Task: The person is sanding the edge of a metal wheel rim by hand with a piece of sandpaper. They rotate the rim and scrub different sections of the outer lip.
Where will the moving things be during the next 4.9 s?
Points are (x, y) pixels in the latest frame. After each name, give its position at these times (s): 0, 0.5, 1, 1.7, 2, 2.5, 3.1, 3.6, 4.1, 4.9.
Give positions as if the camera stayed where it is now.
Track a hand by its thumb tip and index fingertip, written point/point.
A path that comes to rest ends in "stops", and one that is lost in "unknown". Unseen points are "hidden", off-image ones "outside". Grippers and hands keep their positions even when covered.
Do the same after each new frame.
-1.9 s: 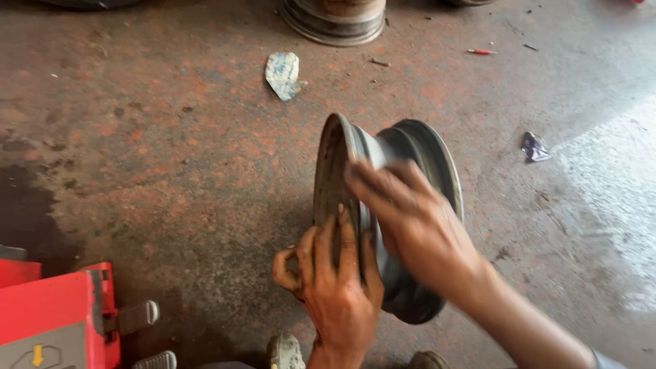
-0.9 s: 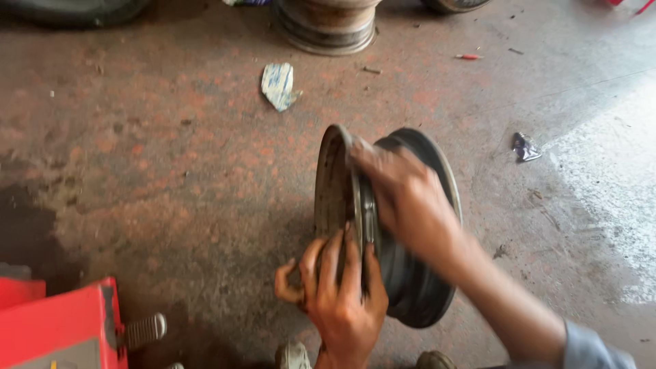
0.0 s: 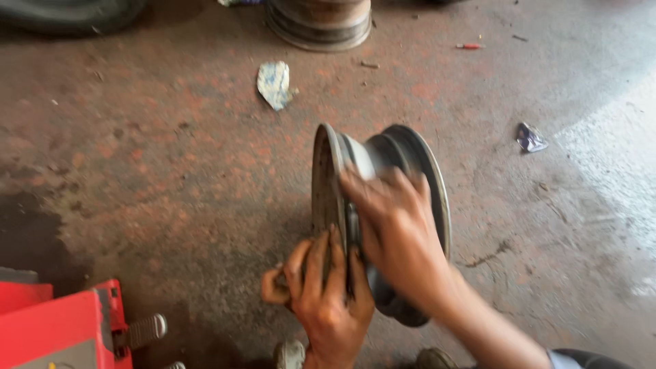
gray metal wheel rim: (380, 223) (377, 215) (380, 215) (378, 217) (381, 218) (384, 221) (378, 217) (375, 203) (376, 209) (378, 210)
small dark piece of sandpaper: (336, 158) (335, 161) (343, 223) (343, 114) (347, 103) (353, 119) (348, 121) (357, 227) (364, 173) (361, 153)
left hand: (353, 250)/(336, 231) (353, 246)/(334, 230) (359, 251)/(334, 233) (349, 262)/(333, 248) (350, 263)/(333, 247) (349, 236)/(330, 210) (349, 241)/(330, 218) (339, 240)/(328, 214) (345, 248)/(330, 224) (348, 266)/(334, 244)
right hand: (359, 206)/(342, 167) (360, 205)/(344, 166) (360, 243)/(349, 203) (333, 115)/(343, 133) (333, 109)/(348, 134) (346, 125)/(343, 146) (332, 119)/(341, 127) (352, 234)/(354, 234) (343, 167)/(356, 180) (345, 156)/(349, 173)

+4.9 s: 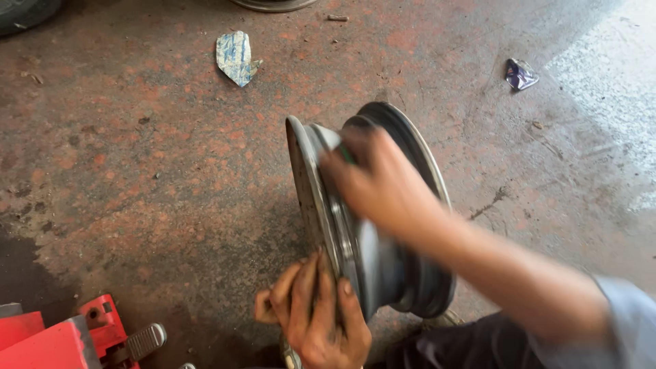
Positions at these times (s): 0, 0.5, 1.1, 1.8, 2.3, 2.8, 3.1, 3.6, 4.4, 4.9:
gray metal wheel rim: (371, 213) (374, 215) (381, 208) (388, 212) (385, 211) (381, 209) (380, 208) (380, 210) (366, 201) (367, 201)
small dark piece of sandpaper: (344, 153) (347, 172) (340, 149) (345, 153) (358, 227) (348, 180) (354, 206) (387, 257) (350, 219) (330, 207)
left hand: (345, 280)/(328, 256) (348, 288)/(327, 264) (346, 243)/(324, 221) (344, 248)/(326, 222) (340, 249)/(327, 225) (327, 231)/(318, 201) (324, 228)/(319, 197) (344, 270)/(317, 240) (374, 262)/(341, 236) (379, 255)/(340, 234)
right hand: (326, 160)/(334, 176) (328, 168)/(338, 164) (328, 151)/(335, 154) (334, 153)/(340, 161) (352, 223)/(352, 219) (336, 178)/(351, 191) (347, 205)/(349, 190) (387, 275)/(378, 247) (347, 249)/(327, 216) (328, 227)/(321, 192)

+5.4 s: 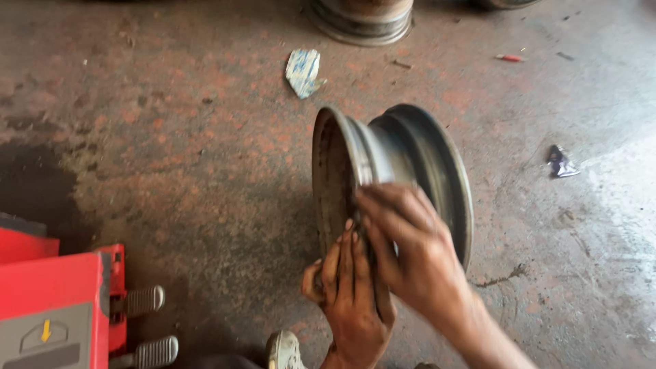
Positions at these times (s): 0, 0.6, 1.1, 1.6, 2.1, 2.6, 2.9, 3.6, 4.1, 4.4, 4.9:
gray metal wheel rim: (392, 205) (391, 208) (395, 212) (393, 209) (392, 207) (400, 213) (399, 200) (399, 205) (394, 191) (390, 188) (387, 197)
small dark piece of sandpaper: (361, 205) (356, 209) (360, 199) (354, 156) (354, 184) (369, 167) (370, 164) (376, 203) (358, 182) (352, 174) (352, 207)
left hand: (380, 266)/(360, 235) (379, 272)/(361, 242) (381, 281)/(366, 251) (383, 283)/(365, 256) (380, 280)/(361, 252) (385, 280)/(364, 251) (385, 280)/(362, 252) (383, 259)/(361, 233) (381, 246)/(361, 222) (386, 246)/(363, 220) (394, 249)/(363, 222)
right hand: (362, 216)/(352, 191) (356, 219)/(348, 194) (362, 202)/(355, 179) (358, 179)/(352, 160) (349, 197)/(343, 177) (366, 173)/(360, 157) (370, 181)/(365, 161) (374, 213)/(367, 189) (361, 213)/(355, 186) (356, 205)/(350, 180) (352, 219)/(343, 190)

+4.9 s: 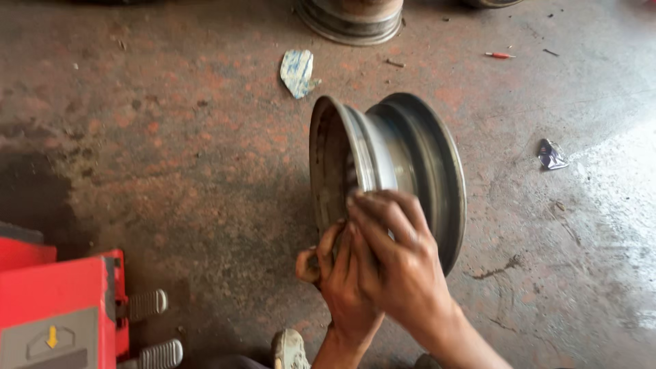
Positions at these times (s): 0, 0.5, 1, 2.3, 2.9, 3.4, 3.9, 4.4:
gray metal wheel rim: (387, 193) (393, 201) (398, 195) (402, 219) (430, 250) (428, 258) (420, 239) (416, 243)
small dark piece of sandpaper: (355, 202) (364, 188) (381, 193) hidden (497, 285) (413, 280) (387, 237) (382, 238)
left hand: (395, 244)/(363, 218) (394, 252)/(370, 226) (382, 256)/(363, 234) (378, 135)/(354, 88) (425, 305)/(412, 305) (407, 299)/(373, 262) (411, 291)/(376, 254) (416, 285)/(378, 248)
right hand: (355, 213)/(346, 185) (365, 209)/(359, 184) (375, 193)/(371, 178) (465, 299)/(446, 293) (504, 301)/(509, 279) (409, 308)/(403, 274) (392, 263)/(379, 238) (383, 247)/(373, 223)

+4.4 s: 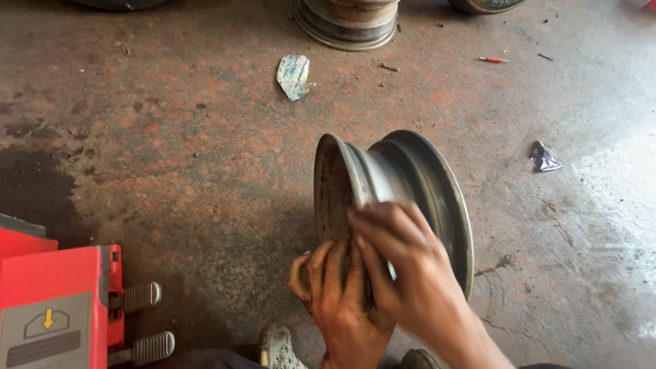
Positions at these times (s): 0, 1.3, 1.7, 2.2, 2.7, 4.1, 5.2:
gray metal wheel rim: (393, 228) (390, 221) (396, 221) (393, 217) (385, 205) stops
small dark piece of sandpaper: (358, 221) (362, 219) (370, 206) (365, 175) (352, 211) (351, 188) (356, 177)
left hand: (390, 267)/(358, 233) (385, 273)/(357, 237) (381, 271)/(354, 243) (376, 263)/(349, 233) (375, 253)/(349, 227) (381, 255)/(352, 218) (369, 257)/(353, 232)
right hand: (358, 230)/(349, 208) (366, 218)/(357, 197) (367, 212)/(359, 196) (361, 176)/(352, 161) (354, 223)/(345, 199) (355, 204)/(347, 183) (351, 182)/(347, 168)

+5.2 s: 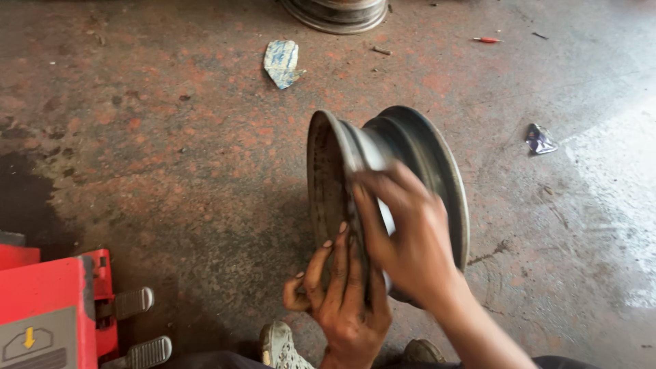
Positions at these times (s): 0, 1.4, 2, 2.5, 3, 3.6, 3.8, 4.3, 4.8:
gray metal wheel rim: (387, 207) (409, 224) (406, 220) (399, 222) (381, 222) (381, 219) (382, 215) (385, 216) (376, 215)
small dark piece of sandpaper: (360, 182) (370, 168) (455, 269) (376, 247) (338, 194) (340, 191) (344, 209) (336, 158) (336, 212)
left hand: (376, 262)/(358, 237) (382, 264)/(360, 237) (364, 322)/(352, 296) (374, 271)/(352, 242) (367, 261)/(344, 235) (370, 265)/(348, 240) (372, 276)/(348, 244) (367, 267)/(349, 247) (371, 258)/(345, 236)
right hand: (355, 189)/(350, 174) (364, 171)/(360, 163) (483, 278)/(468, 264) (372, 276)/(365, 243) (343, 209)/(334, 189) (345, 201)/(337, 185) (349, 227)/(339, 206) (341, 171)/(335, 156) (341, 234)/(329, 210)

